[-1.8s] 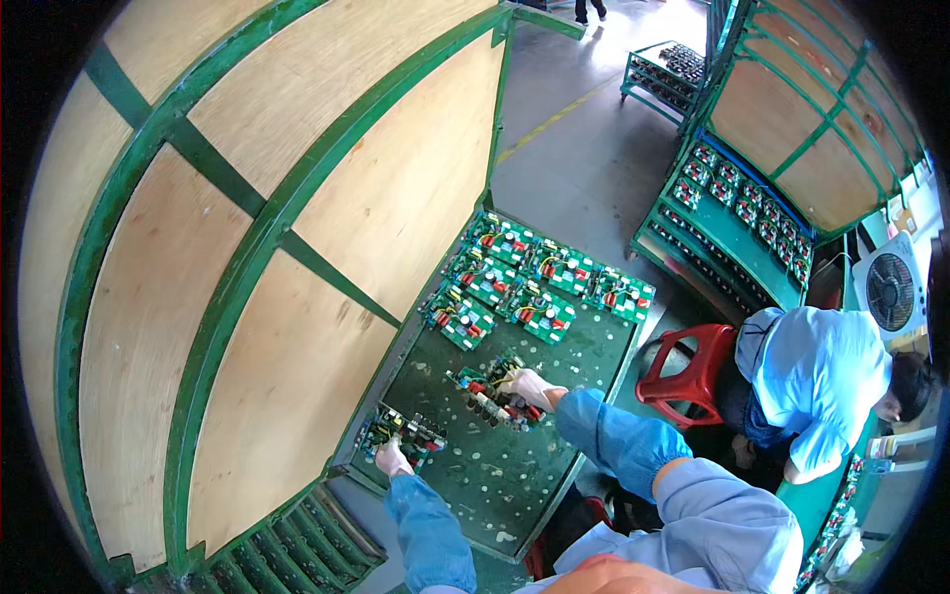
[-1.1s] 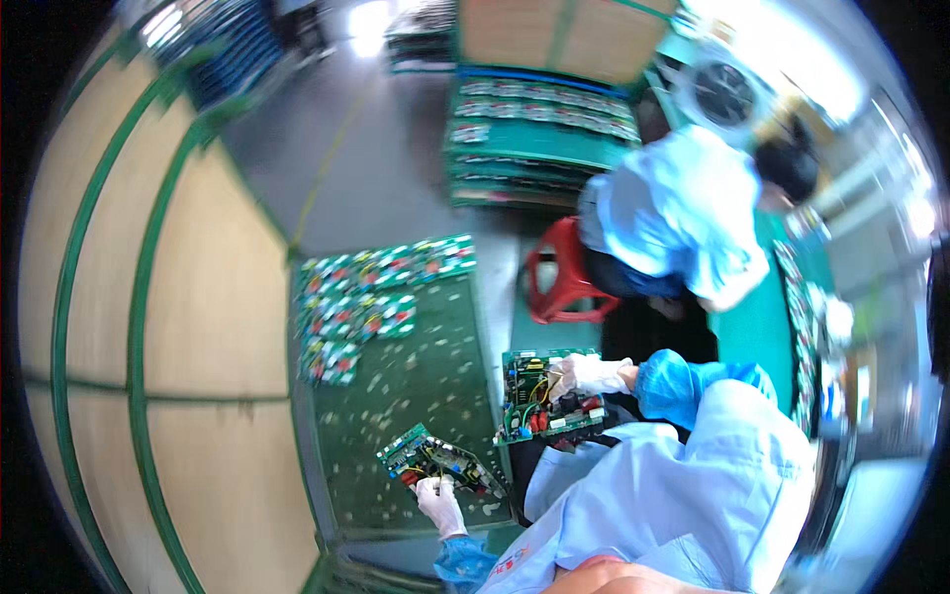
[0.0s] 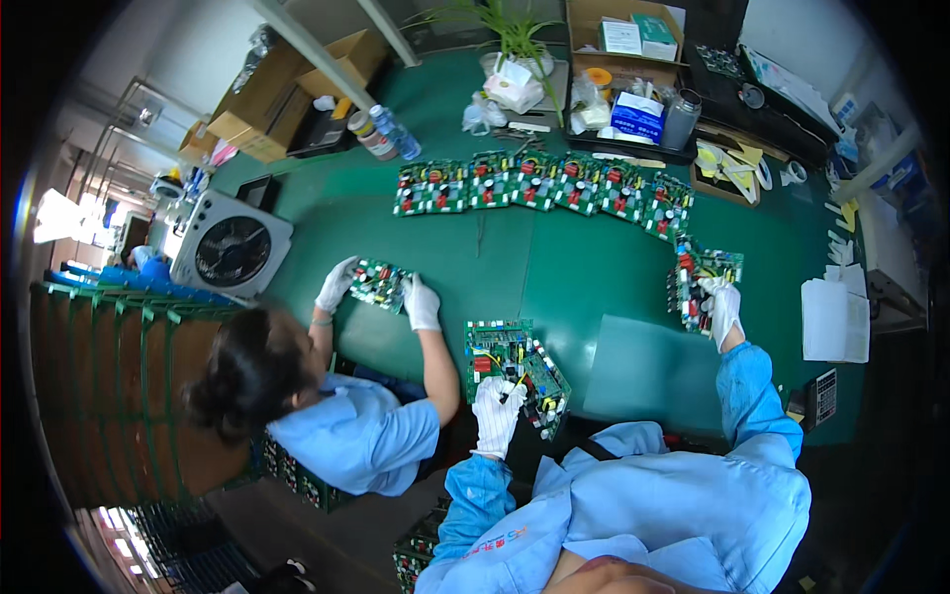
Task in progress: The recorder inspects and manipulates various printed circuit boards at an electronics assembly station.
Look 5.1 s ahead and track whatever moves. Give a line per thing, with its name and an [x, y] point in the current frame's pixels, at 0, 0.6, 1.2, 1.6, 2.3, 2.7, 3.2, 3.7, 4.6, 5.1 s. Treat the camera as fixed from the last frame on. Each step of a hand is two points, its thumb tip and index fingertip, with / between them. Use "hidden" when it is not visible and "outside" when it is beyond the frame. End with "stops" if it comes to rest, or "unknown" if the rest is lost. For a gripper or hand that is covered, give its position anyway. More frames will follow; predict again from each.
pair of green circuit boards: [517, 371] [552, 284] [558, 248] [557, 262] stops
pair of green circuit boards: [702, 285] [742, 248] [726, 241] hidden hidden hidden hidden hidden hidden hidden
pair of green circuit boards: [432, 585] [432, 585] [432, 585] [432, 585] [432, 585] [432, 585] [433, 585] [435, 582] [479, 593] [483, 592]
left hand: [520, 389]/[514, 396] [553, 286]/[548, 293] [550, 270]/[531, 258] [522, 430]/[520, 428] outside outside outside outside outside outside
right hand: [704, 280]/[709, 288] [738, 235]/[736, 238] [718, 254]/[718, 243] [562, 402]/[554, 400] [454, 564]/[450, 569] [412, 575]/[408, 578] [413, 570]/[411, 572] [413, 566]/[410, 565] outside outside

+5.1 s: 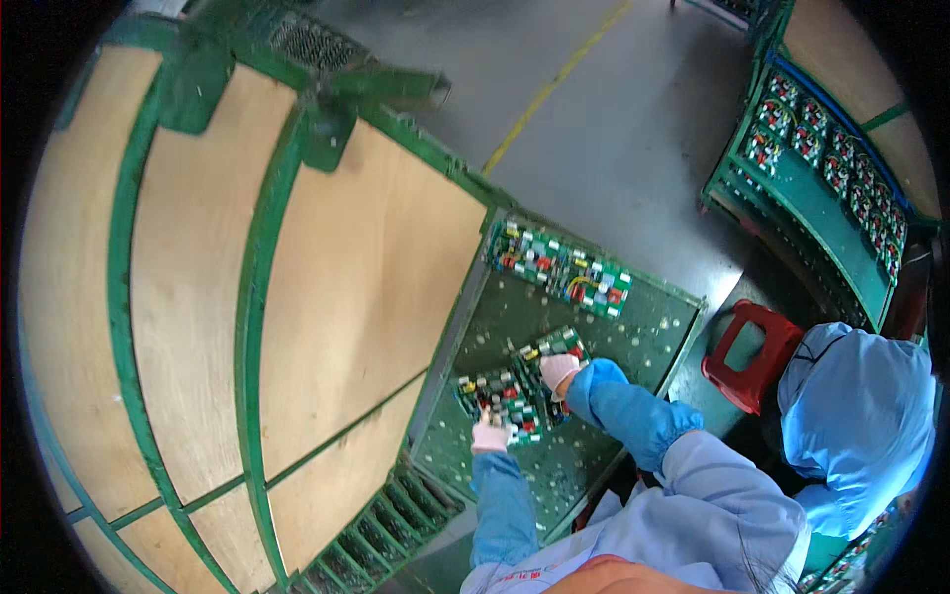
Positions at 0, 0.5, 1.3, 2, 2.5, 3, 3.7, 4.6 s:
pair of green circuit boards: [499, 405] [488, 440] [626, 531] outside [843, 521] [849, 523] stops
pair of green circuit boards: [555, 371] [572, 406] [697, 570] outside outside outside stops
left hand: [510, 425]/[496, 415] [481, 449]/[480, 443] [610, 543]/[610, 537] outside [840, 528]/[842, 519] [845, 536]/[850, 525] [717, 550]/[719, 543] [574, 408]/[571, 400]
right hand: [552, 389]/[550, 370] [558, 415]/[566, 409] [697, 579]/[697, 577] outside outside outside outside/[754, 586] [628, 322]/[619, 303]

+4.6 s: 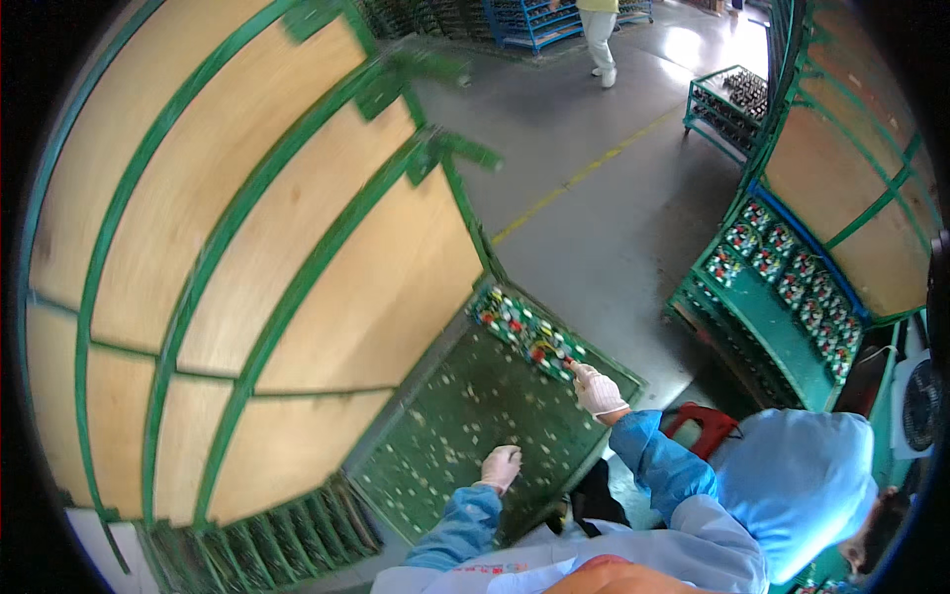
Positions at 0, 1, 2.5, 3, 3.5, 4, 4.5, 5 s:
green circuit board: [503, 313] [505, 323] [589, 581] outside outside outside outside outside
green circuit board: [554, 350] [553, 352] outside outside outside stops
left hand: [519, 452]/[517, 447] [504, 351]/[503, 336] [567, 586]/[560, 580] outside outside outside outside outside
right hand: [579, 381]/[574, 365] [547, 368]/[552, 364] outside outside outside outside outside outside

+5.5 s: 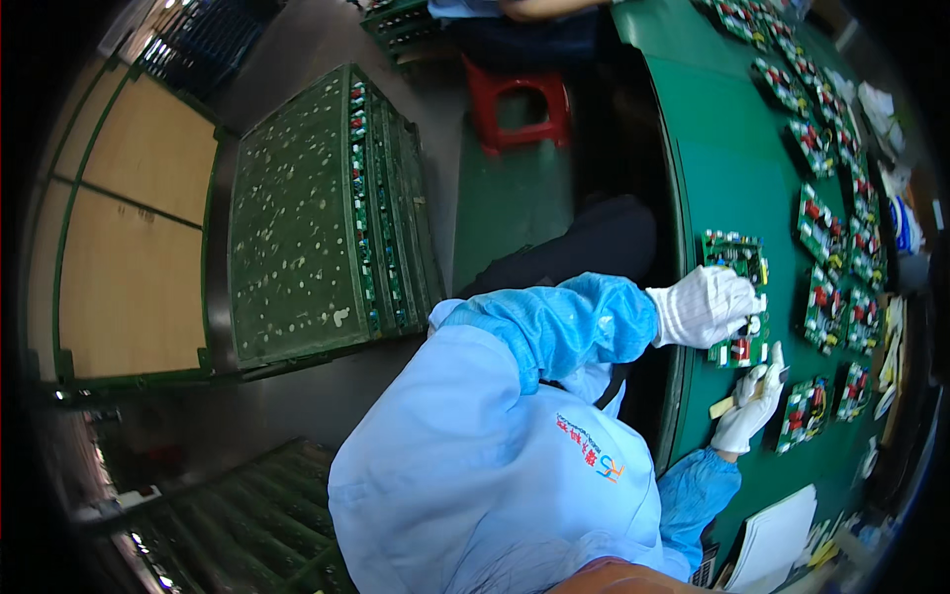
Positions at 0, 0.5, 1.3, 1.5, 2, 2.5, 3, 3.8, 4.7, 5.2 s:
green circuit board: [735, 297] [721, 310] [708, 319] [716, 310] [736, 295] [751, 318] stops
small wooden-handled brush: [738, 396] [742, 417] [753, 394] [747, 402] [748, 410] [738, 410] [741, 403] stops
left hand: [739, 326]/[761, 306] [726, 348]/[747, 334] [720, 363]/[739, 351] [707, 355]/[721, 348] [733, 218]/[739, 215] [746, 271]/[755, 240] [759, 318]/[775, 284] [755, 325]/[760, 315] [769, 309]/[773, 308] [752, 256]/[760, 253]
right hand: [779, 367]/[780, 345] [776, 394]/[771, 385] [789, 389]/[789, 381] [791, 386]/[787, 378] [780, 378]/[768, 376] [772, 377]/[751, 379] [770, 372]/[747, 370] [774, 374]/[747, 377] [772, 375]/[746, 375] [775, 387]/[756, 373]

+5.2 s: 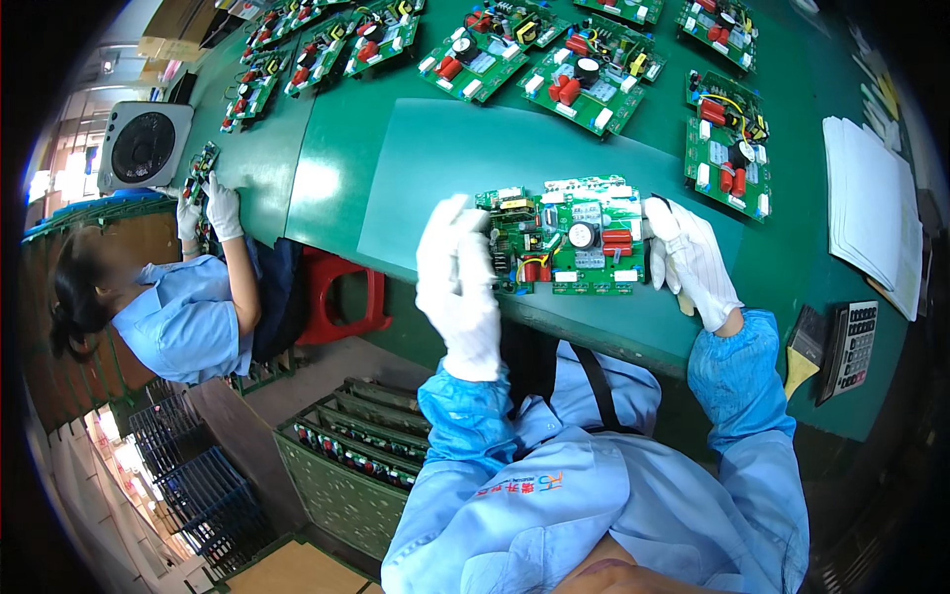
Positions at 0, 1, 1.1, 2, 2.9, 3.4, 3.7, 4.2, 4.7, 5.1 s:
left hand: [471, 239]/[475, 211] [438, 224]/[513, 206] stops
right hand: [666, 220]/[645, 216] [655, 219]/[651, 219] [659, 218]/[654, 220] [660, 214]/[650, 210] [660, 215]/[653, 205] [660, 224]/[650, 197] stops

